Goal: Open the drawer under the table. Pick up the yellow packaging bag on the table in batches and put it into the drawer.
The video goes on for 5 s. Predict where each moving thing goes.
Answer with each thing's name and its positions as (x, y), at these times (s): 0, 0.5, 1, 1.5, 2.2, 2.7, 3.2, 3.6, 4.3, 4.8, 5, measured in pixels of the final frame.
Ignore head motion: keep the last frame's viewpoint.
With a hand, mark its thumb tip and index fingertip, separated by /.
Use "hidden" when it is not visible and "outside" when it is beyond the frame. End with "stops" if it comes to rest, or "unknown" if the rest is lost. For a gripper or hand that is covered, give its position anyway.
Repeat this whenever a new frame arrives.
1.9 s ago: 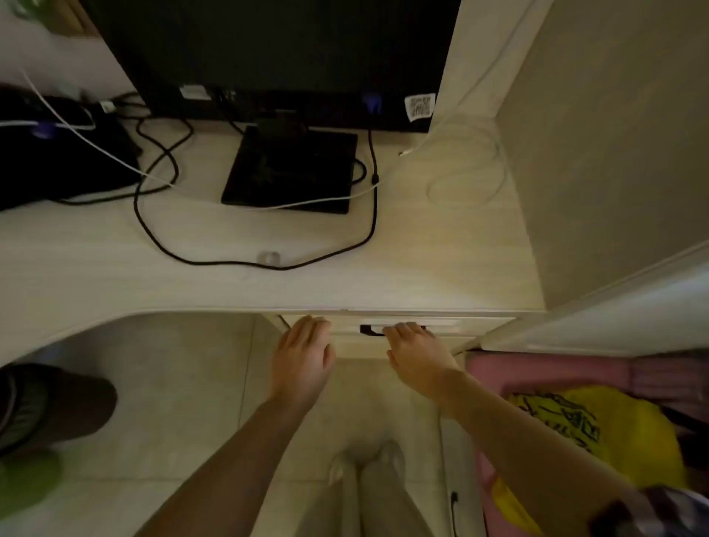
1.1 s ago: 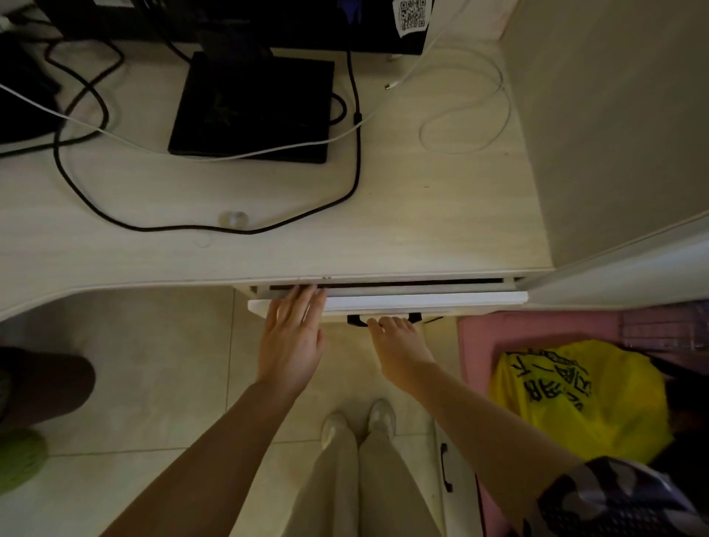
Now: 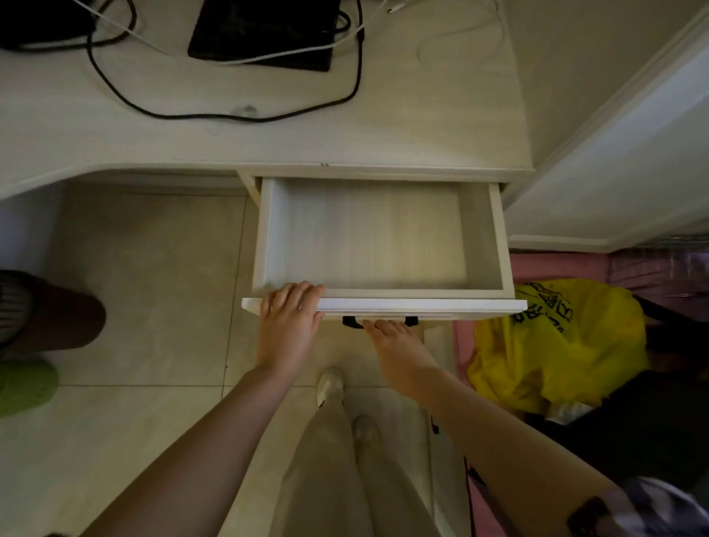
white wooden drawer with black handle: (382, 246) (384, 262) (383, 266) (380, 245) (380, 245) (380, 245) hidden hidden hidden hidden hidden
left hand: (318, 315)/(319, 291) (320, 371)/(323, 345) (310, 380)/(314, 347) (255, 392)/(258, 361) outside outside outside outside outside outside outside
right hand: (385, 349)/(365, 312) (393, 397)/(371, 359) (381, 407)/(365, 368) (324, 398)/(314, 368) outside outside outside outside outside outside outside

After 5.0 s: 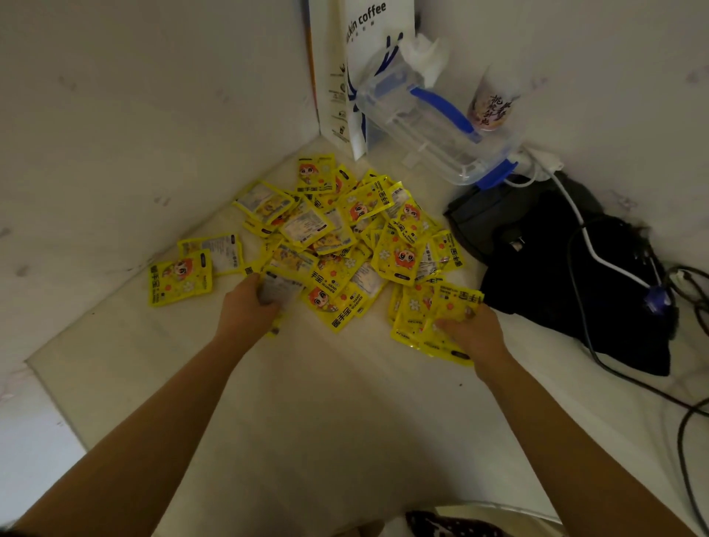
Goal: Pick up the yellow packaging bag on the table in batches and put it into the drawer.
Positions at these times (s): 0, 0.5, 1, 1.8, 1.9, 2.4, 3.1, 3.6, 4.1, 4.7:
bunch of yellow packets, white label on top: (277, 292) (289, 279) (292, 281) (223, 294) (214, 287) (198, 274) (198, 289) (248, 365) (314, 419) outside
fanned bunch of yellow packets: (452, 321) (433, 314) (429, 311) (423, 299) (412, 276) (329, 226) (318, 224) (377, 300) (423, 401) outside
left hand: (276, 303)/(265, 297) (280, 286)/(272, 270) (287, 294)/(276, 280) (231, 295)/(207, 279) (218, 288)/(192, 264) (181, 278)/(177, 267) (192, 285)/(179, 278) (245, 361)/(236, 349) (315, 419)/(310, 408) outside
right hand: (428, 323)/(448, 307) (416, 313)/(439, 300) (413, 311)/(428, 305) (414, 299)/(419, 287) (402, 284)/(412, 267) (311, 229)/(329, 217) (304, 222)/(315, 222) (361, 298)/(375, 285) (413, 405)/(428, 381) outside

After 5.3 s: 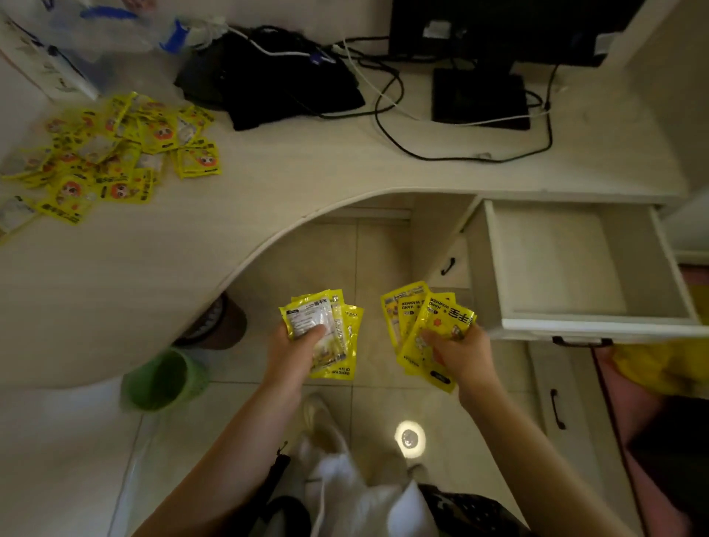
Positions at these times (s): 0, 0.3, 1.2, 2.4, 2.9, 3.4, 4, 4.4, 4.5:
bunch of yellow packets, white label on top: (322, 332) (435, 371) (550, 279) (513, 296) (521, 291) (521, 291) (521, 291) hidden hidden
fanned bunch of yellow packets: (429, 332) (565, 397) (653, 279) (566, 294) (563, 290) (563, 290) (563, 290) hidden hidden
left hand: (323, 326)/(315, 315) (438, 365)/(429, 358) (553, 271)/(540, 265) (509, 291)/(498, 290) (532, 282)/(522, 276) (511, 298)/(499, 289) (335, 364)/(325, 353) (252, 320)/(245, 313) (236, 297)/(229, 293)
right hand: (422, 335)/(429, 322) (551, 393)/(563, 384) (637, 281)/(643, 275) (582, 294)/(581, 295) (626, 288)/(613, 282) (571, 272)/(557, 264) (404, 309)/(395, 300) (314, 261)/(306, 251) (295, 244)/(290, 237)

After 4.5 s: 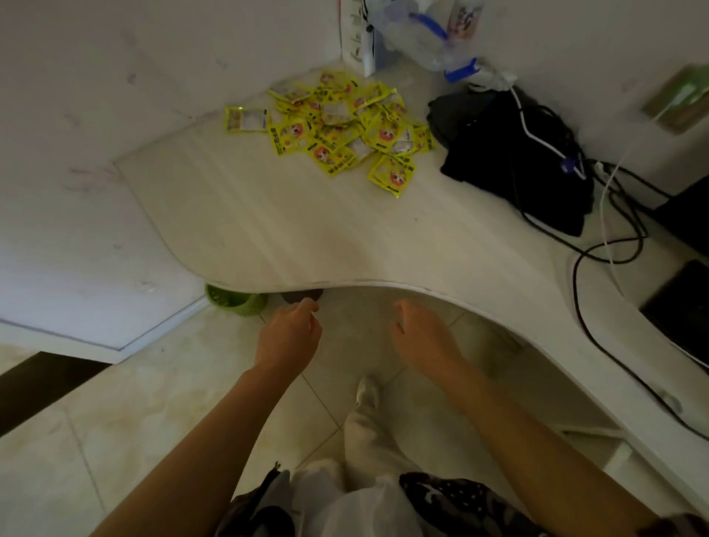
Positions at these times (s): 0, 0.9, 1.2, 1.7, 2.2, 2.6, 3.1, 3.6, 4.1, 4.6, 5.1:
stack of yellow cartoon packets: (291, 135) (291, 135) (298, 129) (298, 139) (281, 155) (255, 121) (253, 132) (253, 133) (253, 111) (312, 103) (323, 120)
stack of yellow cartoon packets: (384, 132) (384, 132) (384, 132) (383, 139) (381, 138) (390, 114) (400, 112) (397, 109) (410, 111) (400, 135) (388, 132)
left hand: (314, 315)/(314, 304) (295, 150)/(298, 146) (289, 130)/(292, 117) (302, 139)/(292, 122) (284, 144)/(276, 141) (263, 115)/(249, 111) (251, 123)/(246, 112) (259, 124)/(248, 118) (265, 99)/(252, 100) (322, 89)/(312, 86) (334, 100)/(314, 104)
right hand: (396, 316)/(398, 304) (377, 150)/(383, 152) (382, 136)/(393, 140) (381, 128)/(410, 142) (375, 140)/(378, 142) (386, 116)/(386, 119) (397, 120)/(401, 115) (394, 109)/(401, 114) (404, 114)/(409, 114) (392, 134)/(396, 138) (382, 129)/(388, 131)

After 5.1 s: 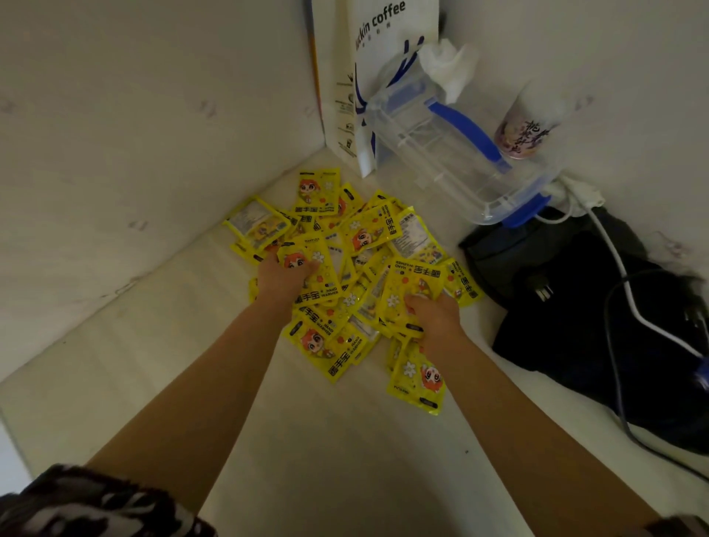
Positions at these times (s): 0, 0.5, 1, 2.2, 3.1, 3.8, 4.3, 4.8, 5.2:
stack of yellow cartoon packets: (308, 269) (300, 310) (326, 377) outside outside outside outside outside outside
stack of yellow cartoon packets: (410, 298) (417, 313) (438, 344) outside outside outside outside outside outside
left hand: (324, 261)/(294, 250) (316, 303)/(298, 293) (330, 362)/(315, 352) outside outside outside outside outside outside
right hand: (402, 296)/(409, 288) (413, 314)/(419, 301) (438, 349)/(442, 338) outside outside outside outside outside outside

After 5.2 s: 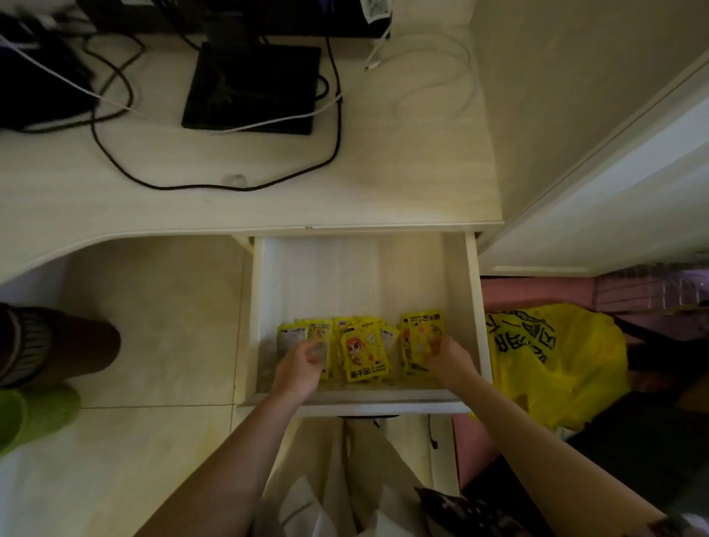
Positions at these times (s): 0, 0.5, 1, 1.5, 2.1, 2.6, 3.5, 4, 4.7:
left hand: (319, 360)/(318, 343) (232, 394)/(234, 377) (38, 468)/(44, 447) outside outside outside outside outside outside
right hand: (428, 353)/(432, 352) (320, 339)/(319, 330) (127, 390)/(139, 373) outside outside outside outside outside outside

